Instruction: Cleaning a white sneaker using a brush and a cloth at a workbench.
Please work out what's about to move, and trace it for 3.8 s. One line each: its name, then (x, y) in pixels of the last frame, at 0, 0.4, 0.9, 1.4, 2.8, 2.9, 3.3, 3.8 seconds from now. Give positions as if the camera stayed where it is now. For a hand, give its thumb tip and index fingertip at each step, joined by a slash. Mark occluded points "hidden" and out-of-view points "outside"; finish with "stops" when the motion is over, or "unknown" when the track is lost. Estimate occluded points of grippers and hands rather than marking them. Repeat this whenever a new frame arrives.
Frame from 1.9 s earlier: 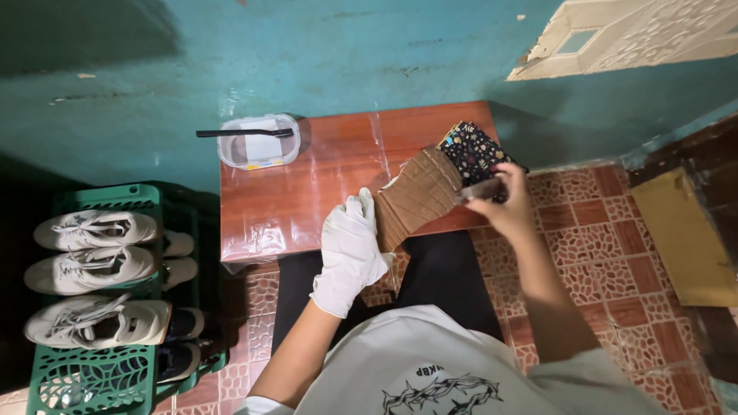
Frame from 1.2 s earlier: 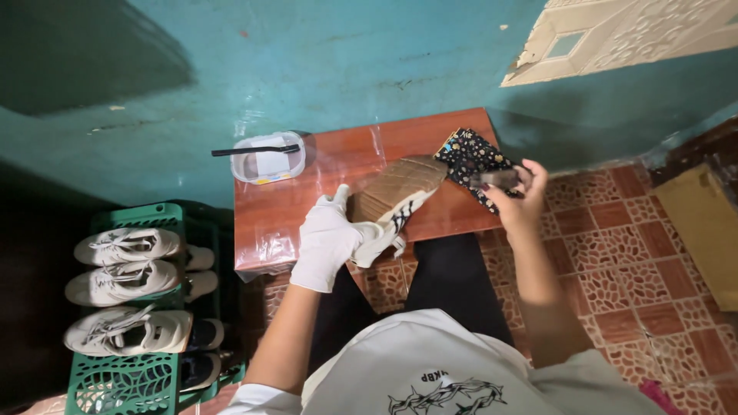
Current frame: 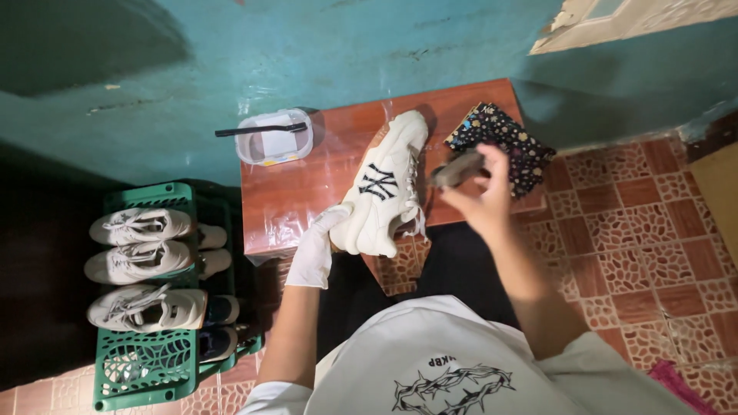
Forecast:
white sneaker with NY logo: (383, 184) (384, 187) (370, 181) (364, 182) (369, 186) (369, 187) (369, 175) (366, 179)
wooden shoe brush: (458, 169) (413, 179) (400, 206) (397, 182) (503, 89) (488, 81) (475, 84) (480, 85)
left hand: (346, 211)/(348, 202) (360, 207)/(358, 196) (339, 195)/(346, 195) (334, 196)/(342, 207) (345, 200)/(343, 189) (344, 199)/(343, 189) (340, 186)/(343, 176) (336, 204)/(338, 199)
right hand: (442, 191)/(479, 147) (398, 207)/(425, 163) (392, 230)/(411, 179) (384, 210)/(417, 158) (475, 95)/(525, 75) (462, 94)/(516, 67) (453, 104)/(499, 71) (488, 163)/(476, 149)

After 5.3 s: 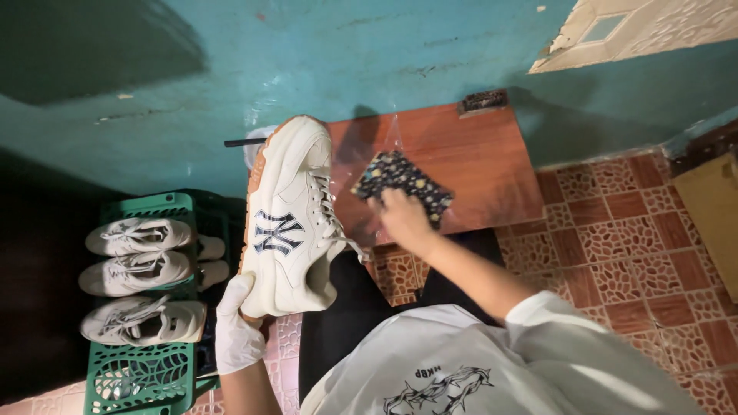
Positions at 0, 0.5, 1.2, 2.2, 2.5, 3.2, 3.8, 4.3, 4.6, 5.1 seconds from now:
white sneaker with NY logo: (286, 221) (302, 221) (307, 213) (312, 213) (331, 204) (387, 199) (391, 199) (397, 193) stops
black floral cloth: (402, 187) (438, 145) (441, 181) (434, 161) (428, 142) (404, 176) (416, 188) (481, 168) (484, 173) (481, 174)
left hand: (244, 276)/(262, 254) (263, 270)/(273, 274) (273, 259)/(277, 252) (277, 256)/(296, 241) (296, 243)/(302, 244) (384, 214)/(369, 195) (384, 213)/(369, 194) (381, 215)/(368, 194) stops
right hand: (368, 200)/(382, 207) (421, 156)/(401, 143) (430, 208)/(411, 194) (423, 180)/(401, 163) (416, 163)/(394, 146) (415, 209)/(395, 189) (420, 194)/(410, 175) (493, 193)/(490, 174) (523, 178)/(539, 171) (483, 203)/(489, 199)

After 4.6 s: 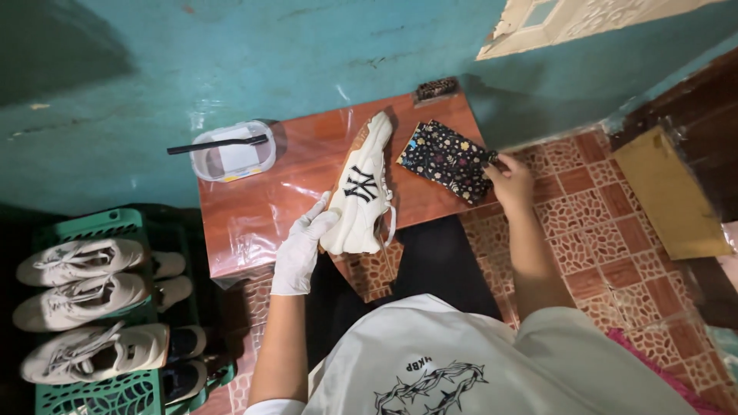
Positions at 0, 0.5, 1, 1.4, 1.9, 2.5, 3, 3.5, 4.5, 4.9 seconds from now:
black floral cloth: (447, 160) (443, 162) (436, 168) (499, 170) (388, 188) (389, 214) (396, 230) stops
left hand: (344, 212)/(329, 191) (342, 213)/(330, 193) (347, 212)/(334, 191) (338, 214)/(326, 197) (347, 215)/(331, 194) (350, 230)/(332, 198) (349, 232)/(331, 200) (343, 229)/(329, 199) stops
right hand: (485, 162)/(499, 155) (448, 190)/(454, 186) (440, 200)/(443, 197) (498, 148)/(496, 124) (366, 191)/(357, 182) (362, 208)/(345, 201) (381, 194)/(358, 183) (389, 208)/(364, 195) (373, 211)/(347, 204) (384, 200)/(357, 190)

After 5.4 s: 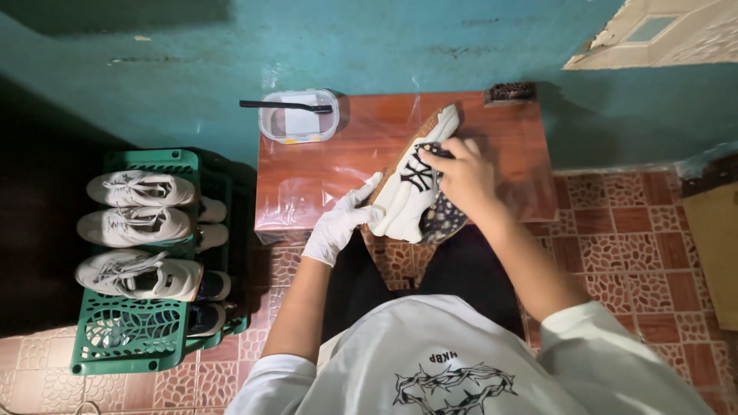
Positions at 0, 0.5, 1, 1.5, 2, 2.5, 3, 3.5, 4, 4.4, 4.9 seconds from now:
black floral cloth: (444, 205) (434, 234) (436, 218) (429, 244) (424, 241) (460, 222) (433, 237) (442, 218) (455, 201) (458, 198) (451, 205)
right hand: (446, 174)/(420, 157) (420, 198)/(399, 186) (415, 236)/(391, 233) (439, 218)/(417, 206) (427, 204)/(424, 181) (417, 229)/(407, 210) (440, 188)/(425, 178) (424, 177)/(406, 174) (459, 130)/(448, 118) (464, 128)/(452, 114) (440, 149)/(423, 139)

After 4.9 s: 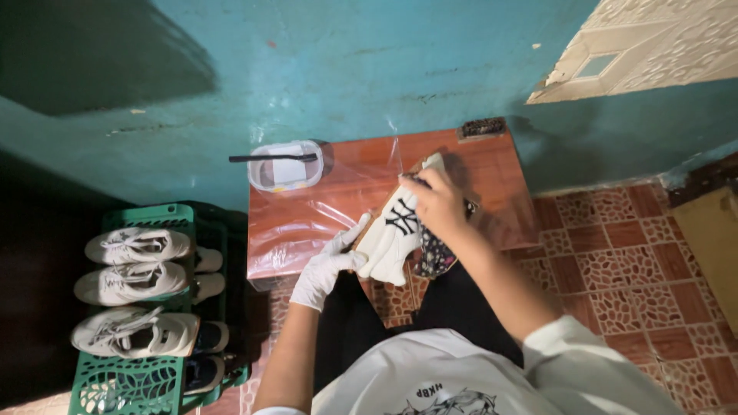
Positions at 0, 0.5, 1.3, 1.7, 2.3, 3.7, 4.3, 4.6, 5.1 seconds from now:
black floral cloth: (436, 242) (440, 236) (431, 247) (434, 245) (428, 255) (445, 256) (449, 261) (449, 248) (446, 252)
right hand: (420, 189)/(402, 182) (442, 177)/(427, 165) (411, 196)/(395, 190) (423, 184)/(404, 176) (415, 197)/(398, 189) (432, 194)/(413, 185) (437, 204)/(415, 197) (435, 186)/(419, 171) (434, 189)/(415, 180)

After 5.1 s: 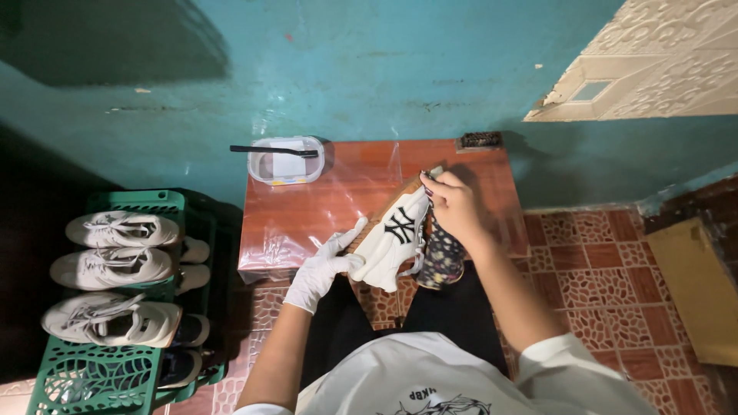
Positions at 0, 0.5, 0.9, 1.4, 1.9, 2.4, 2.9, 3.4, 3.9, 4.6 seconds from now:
right hand: (434, 192)/(417, 181) (436, 183)/(424, 170) (430, 187)/(419, 172) (431, 193)/(421, 179) (435, 187)/(424, 176) (441, 178)/(421, 164) (444, 185)/(429, 165) (420, 205)/(403, 194) (441, 188)/(422, 176) (446, 176)/(427, 164)

